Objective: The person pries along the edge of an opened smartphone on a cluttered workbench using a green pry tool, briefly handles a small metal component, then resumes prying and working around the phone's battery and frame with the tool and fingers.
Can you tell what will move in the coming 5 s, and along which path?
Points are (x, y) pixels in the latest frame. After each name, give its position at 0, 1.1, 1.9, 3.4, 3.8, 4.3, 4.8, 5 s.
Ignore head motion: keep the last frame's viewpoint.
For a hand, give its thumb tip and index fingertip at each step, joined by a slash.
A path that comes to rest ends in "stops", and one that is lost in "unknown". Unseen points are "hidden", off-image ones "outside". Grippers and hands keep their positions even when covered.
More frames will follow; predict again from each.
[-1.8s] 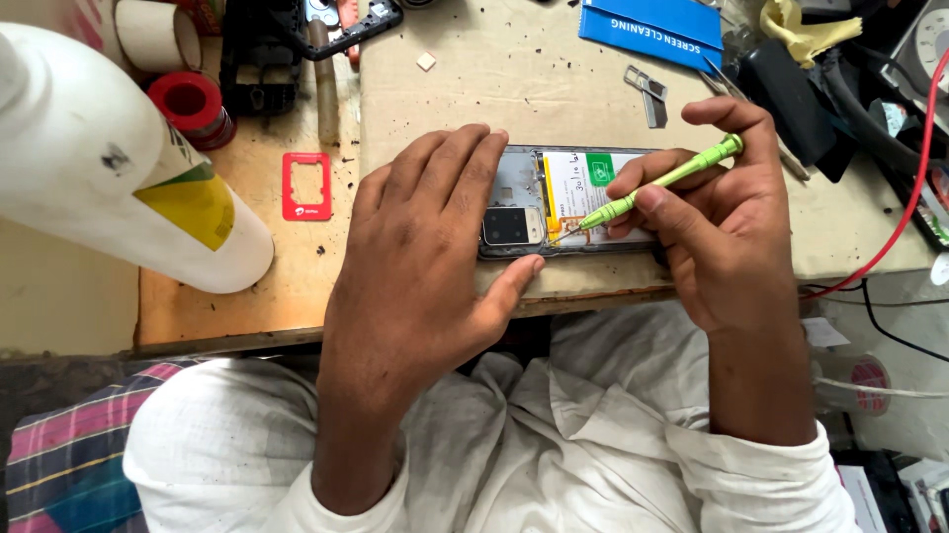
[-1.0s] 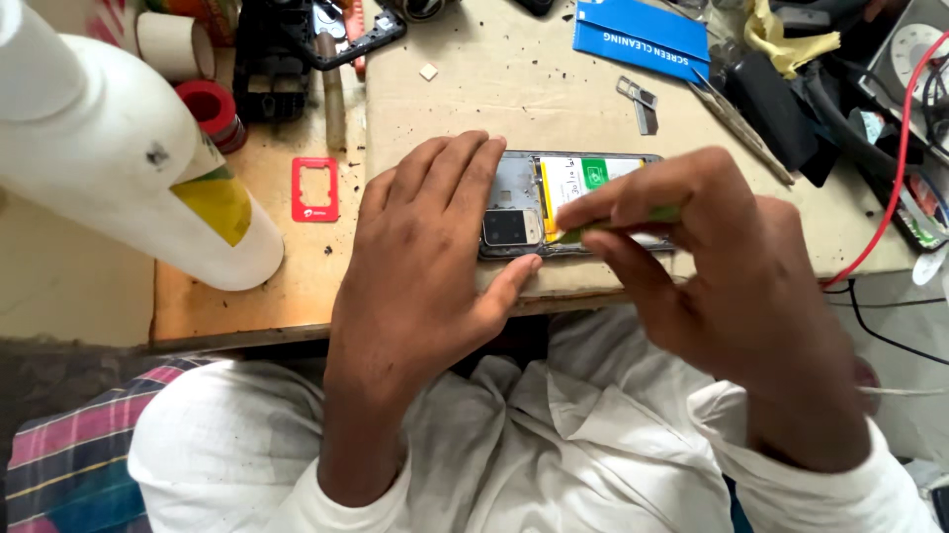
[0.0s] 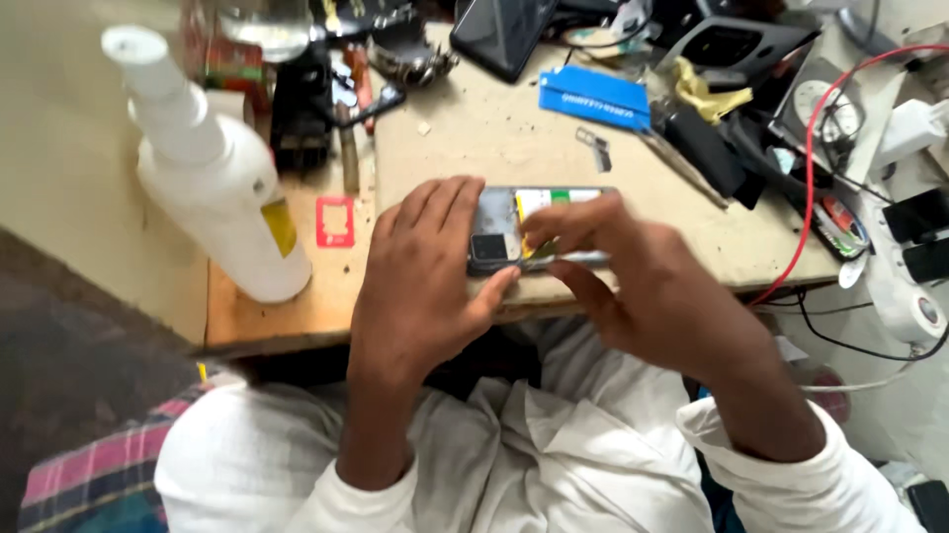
green precision screwdriver: (560, 237) (542, 102) (542, 268) (551, 273) (552, 251) (652, 232) (603, 210) (589, 213)
left hand: (509, 272)/(473, 175) (509, 278)/(474, 177) (484, 265)/(469, 181) (484, 269)/(469, 181) (482, 269)/(473, 183) (489, 280)/(479, 188) (518, 279)/(471, 176) (519, 278)/(471, 177)
right hand: (561, 260)/(577, 226) (521, 121)/(521, 111) (521, 273)/(525, 254) (523, 270)/(525, 254) (529, 264)/(530, 254) (686, 188)/(676, 168) (602, 208)/(637, 140) (580, 208)/(614, 141)

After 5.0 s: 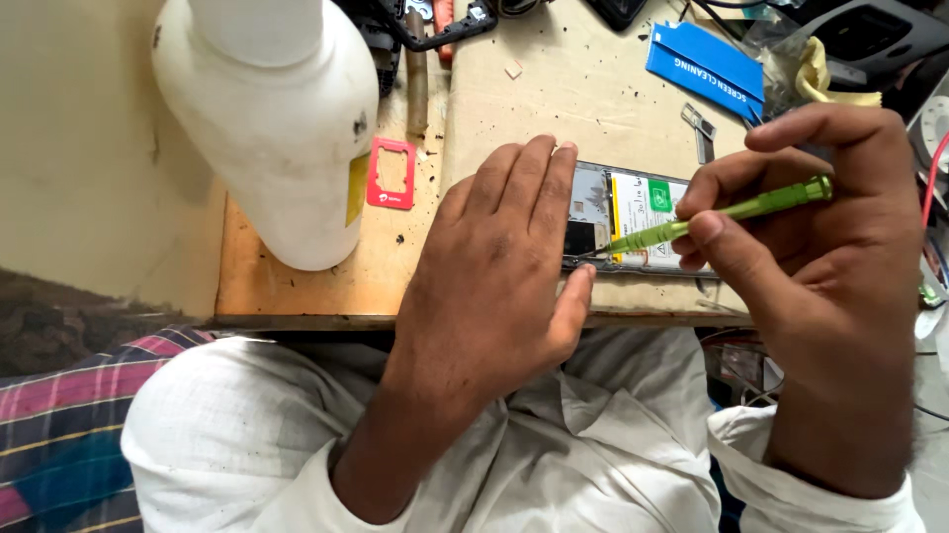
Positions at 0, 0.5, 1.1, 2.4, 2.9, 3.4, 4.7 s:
green precision screwdriver: (709, 221) (717, 222) (732, 257) (711, 266) (710, 258) (689, 244) (728, 253)
left hand: (588, 277)/(560, 145) (585, 278)/(561, 148) (562, 285)/(568, 146) (553, 284)/(572, 150) stops
right hand: (697, 212)/(772, 137) (707, 211)/(775, 152) (747, 248)/(804, 209) (720, 261)/(782, 233) (732, 246)/(792, 216) (720, 231)/(753, 208) (712, 246)/(787, 230)

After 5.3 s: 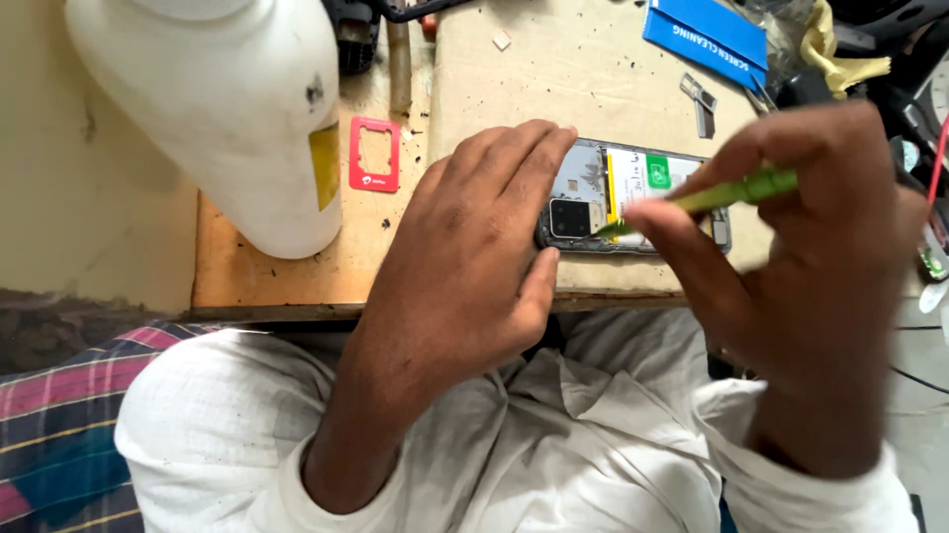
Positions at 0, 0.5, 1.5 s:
green precision screwdriver: (697, 201) (670, 187) (580, 148)
left hand: (546, 260)/(559, 129) (543, 256)/(557, 127) (513, 211)/(516, 115)
right hand: (646, 214)/(732, 161) (604, 206)/(696, 151) (547, 158)/(584, 137)

